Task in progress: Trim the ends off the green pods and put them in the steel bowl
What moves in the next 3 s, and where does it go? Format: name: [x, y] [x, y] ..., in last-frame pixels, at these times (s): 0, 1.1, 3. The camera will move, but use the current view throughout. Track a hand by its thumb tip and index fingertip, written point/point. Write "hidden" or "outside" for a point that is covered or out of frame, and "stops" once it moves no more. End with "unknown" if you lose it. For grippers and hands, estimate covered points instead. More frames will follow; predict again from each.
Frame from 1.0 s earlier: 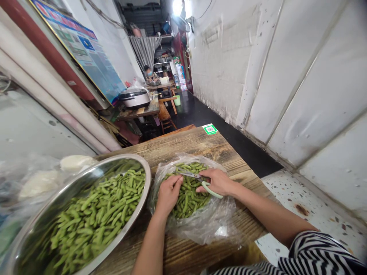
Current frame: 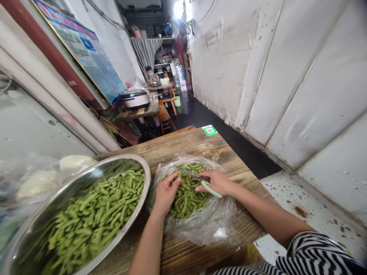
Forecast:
left hand: [180, 178]/[180, 172] [172, 178]/[170, 176] [179, 178]/[179, 178]
right hand: [196, 191]/[199, 181] [197, 192]/[204, 188] [196, 192]/[199, 186]

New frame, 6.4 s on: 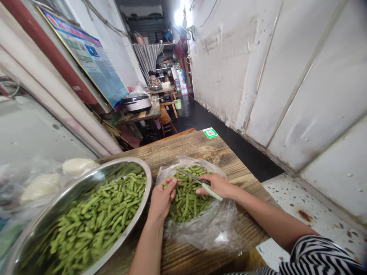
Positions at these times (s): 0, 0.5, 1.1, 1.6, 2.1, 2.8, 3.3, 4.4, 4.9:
handful of green pods: [169, 184] [171, 184] [150, 187] hidden hidden hidden hidden hidden hidden
left hand: [178, 179]/[177, 181] [181, 180]/[179, 181] [155, 182]/[153, 179] [185, 187]/[184, 184] [184, 183]/[186, 183] [184, 183]/[186, 187] [178, 180]/[173, 180] [182, 182]/[181, 179] [184, 181]/[181, 180]

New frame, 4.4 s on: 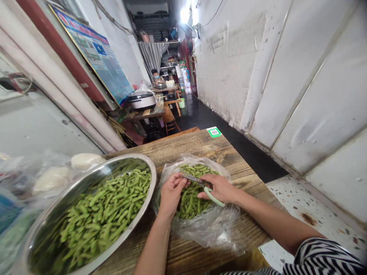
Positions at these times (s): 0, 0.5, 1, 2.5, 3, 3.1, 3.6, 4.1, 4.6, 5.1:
right hand: [198, 197]/[201, 184] [199, 195]/[206, 191] [201, 187]/[205, 181] [199, 194]/[205, 189] [199, 194]/[204, 188] [199, 193]/[204, 187] [199, 197]/[204, 188] [200, 196]/[204, 189] [203, 185]/[207, 180] [202, 186]/[206, 179]

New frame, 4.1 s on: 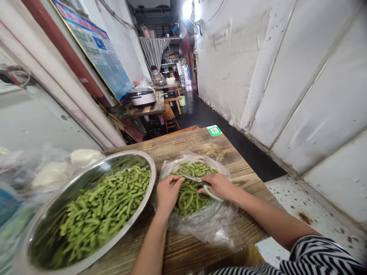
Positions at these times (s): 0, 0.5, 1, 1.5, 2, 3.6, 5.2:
handful of green pods: hidden hidden hidden [179, 178] [182, 179] [179, 178] [183, 186]
left hand: [184, 178]/[183, 179] [154, 172]/[152, 166] [187, 180]/[189, 179] [182, 177]/[185, 174] [187, 178]/[189, 177] [184, 176]/[186, 178] [188, 186]/[188, 185]
right hand: [199, 193]/[203, 187] [202, 183]/[206, 178] [201, 183]/[206, 177] [201, 185]/[204, 178] [199, 191]/[204, 184] [200, 191]/[203, 181] [203, 184]/[205, 178]

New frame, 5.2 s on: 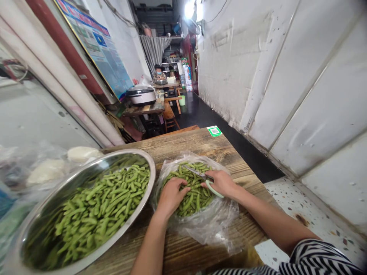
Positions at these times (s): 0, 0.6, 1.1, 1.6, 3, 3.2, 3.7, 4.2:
handful of green pods: [183, 186] [177, 180] [176, 179] [175, 179] [191, 188] [188, 186] [179, 180] [178, 178]
left hand: [188, 187]/[188, 185] [186, 177]/[188, 180] unknown
right hand: [203, 185]/[205, 179] [200, 192]/[202, 180] [201, 192]/[203, 184] [200, 192]/[203, 181] [202, 185]/[205, 181] [202, 185]/[205, 180] [199, 192]/[204, 183] [200, 191]/[203, 182]

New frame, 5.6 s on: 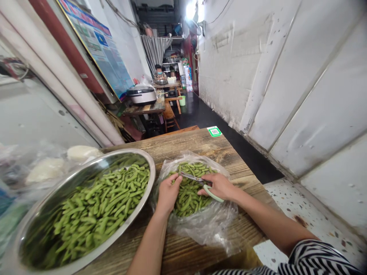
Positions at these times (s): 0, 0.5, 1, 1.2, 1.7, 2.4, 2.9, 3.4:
handful of green pods: hidden [178, 182] [180, 189] [181, 191] [176, 180] [179, 180] [177, 181] [174, 179]
right hand: [198, 194]/[201, 183] [200, 195]/[202, 186] [202, 185]/[205, 180] [202, 185]/[206, 181] [200, 190]/[201, 183] [199, 192]/[201, 184] [201, 191]/[204, 188] [198, 193]/[199, 184]

